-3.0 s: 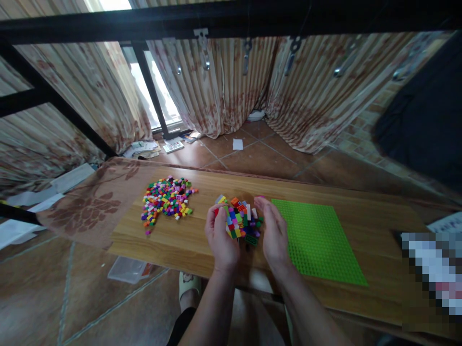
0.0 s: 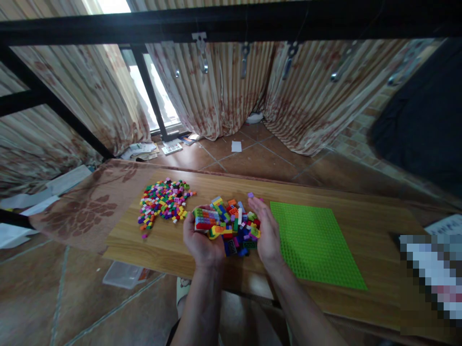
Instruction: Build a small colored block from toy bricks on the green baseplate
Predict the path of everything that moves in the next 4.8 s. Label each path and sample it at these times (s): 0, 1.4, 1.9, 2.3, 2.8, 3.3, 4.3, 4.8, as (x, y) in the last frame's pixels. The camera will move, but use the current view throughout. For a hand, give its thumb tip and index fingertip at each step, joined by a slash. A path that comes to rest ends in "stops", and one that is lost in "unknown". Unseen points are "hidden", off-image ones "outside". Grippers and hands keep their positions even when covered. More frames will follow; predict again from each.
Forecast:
multicolored block of toy bricks: (207, 220) (233, 213) (225, 211) (230, 215) (234, 214) (235, 216) (243, 218) (244, 222)
left hand: (190, 212)/(203, 210) (235, 209)/(230, 205) (229, 209)/(224, 205) (218, 206)/(226, 206) (232, 210)/(236, 211) (231, 213)/(235, 208) (227, 212)/(238, 205) (238, 214)/(248, 209)
right hand: (264, 209)/(256, 199) (243, 225)/(245, 201) (256, 219)/(251, 210) (242, 226)/(241, 210) (249, 224)/(244, 215) (252, 225)/(247, 215) (244, 225)/(244, 201) (245, 224)/(235, 212)

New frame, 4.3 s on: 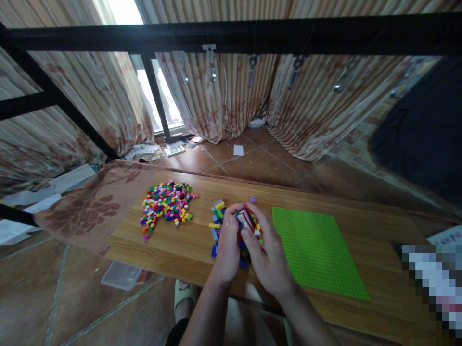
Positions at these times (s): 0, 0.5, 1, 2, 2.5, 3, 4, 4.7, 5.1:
multicolored block of toy bricks: (246, 222) (247, 226) (247, 229) (249, 224) (255, 229) (274, 222) (262, 228) (257, 233) (264, 234)
left hand: (231, 216)/(241, 209) (242, 219)/(251, 213) (232, 219)/(242, 213) (247, 226)/(250, 212) (240, 222)/(249, 216) unknown
right hand: (247, 230)/(247, 206) (248, 228)/(238, 216) unknown

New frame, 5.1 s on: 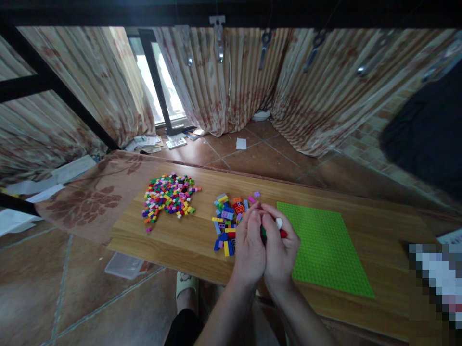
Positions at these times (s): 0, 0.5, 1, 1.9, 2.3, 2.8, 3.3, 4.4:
multicolored block of toy bricks: (270, 230) (262, 225) (261, 228) (252, 224) (248, 223) hidden hidden hidden
left hand: (254, 213)/(263, 205) (243, 208)/(255, 200) (246, 213)/(259, 208) (230, 210)/(238, 203) (225, 210)/(224, 204) (207, 207)/(212, 199) (193, 212)/(191, 205) (258, 268)/(228, 235)
right hand: (268, 215)/(262, 208) (278, 211)/(270, 205) (271, 210)/(267, 206) (279, 208)/(267, 202) (266, 210)/(261, 204) (279, 207)/(273, 201) (237, 178)/(233, 180) (304, 257)/(307, 238)

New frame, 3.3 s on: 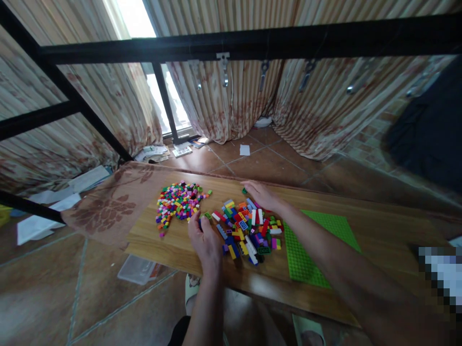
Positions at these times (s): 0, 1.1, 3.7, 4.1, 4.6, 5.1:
long thin white brick: hidden hidden (253, 257) (253, 258) (252, 251) (260, 250)
left hand: (203, 217)/(201, 210) (266, 270)/(236, 239) outside (227, 216)/(228, 210) (229, 216)/(225, 214) (246, 219)/(245, 221)
right hand: (243, 185)/(239, 186) (311, 260)/(313, 241) (304, 258)/(300, 244) (255, 266)/(257, 268) (261, 251)/(259, 250) (275, 242)/(271, 237)

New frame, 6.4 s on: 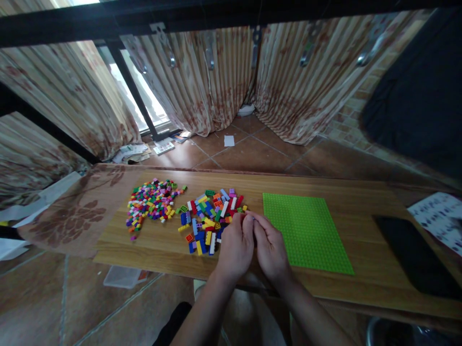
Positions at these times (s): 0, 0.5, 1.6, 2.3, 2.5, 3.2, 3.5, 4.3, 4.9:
long white brick: hidden hidden hidden hidden hidden hidden (244, 209) (261, 208) (267, 212)
left hand: (252, 217)/(254, 225) (253, 215)/(260, 225) (231, 205)/(236, 208) (209, 206)/(216, 204) (209, 206)/(215, 202) (217, 219)/(222, 206) (237, 221)/(243, 201) (258, 220)/(260, 215) (258, 221)/(258, 212)
right hand: (255, 220)/(244, 214) (261, 217)/(251, 216) (250, 218)/(247, 212) (249, 223)/(245, 211) (248, 222)/(245, 210) (252, 219)/(249, 212) (251, 212)/(247, 206) (259, 213)/(256, 205) (261, 208)/(254, 212)

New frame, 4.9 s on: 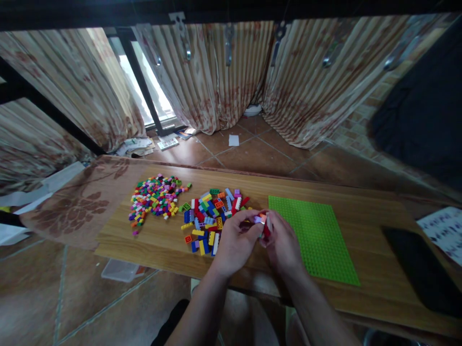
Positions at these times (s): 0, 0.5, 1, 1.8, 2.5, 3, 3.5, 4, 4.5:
long white brick: (275, 216) (282, 220) (271, 223) (268, 241) (265, 254) (253, 242) (249, 238) stops
long red brick: (266, 231) (268, 232) (268, 229) (267, 224) (255, 256) (246, 244) (243, 240) (243, 240) hidden
left hand: (266, 225)/(265, 215) (268, 225)/(265, 218) (259, 219)/(255, 216) (199, 219)/(204, 210) (204, 200)/(205, 192) (204, 198)/(205, 196) (204, 198)/(205, 199) (204, 202)/(206, 203) (249, 213)/(246, 211)
right hand: (269, 211)/(261, 215) (272, 214)/(266, 214) (259, 219)/(258, 217) (256, 219)/(256, 211) (263, 232)/(262, 216) (251, 251)/(247, 230) (259, 224)/(260, 216) (260, 219)/(258, 216) (255, 221)/(252, 213)

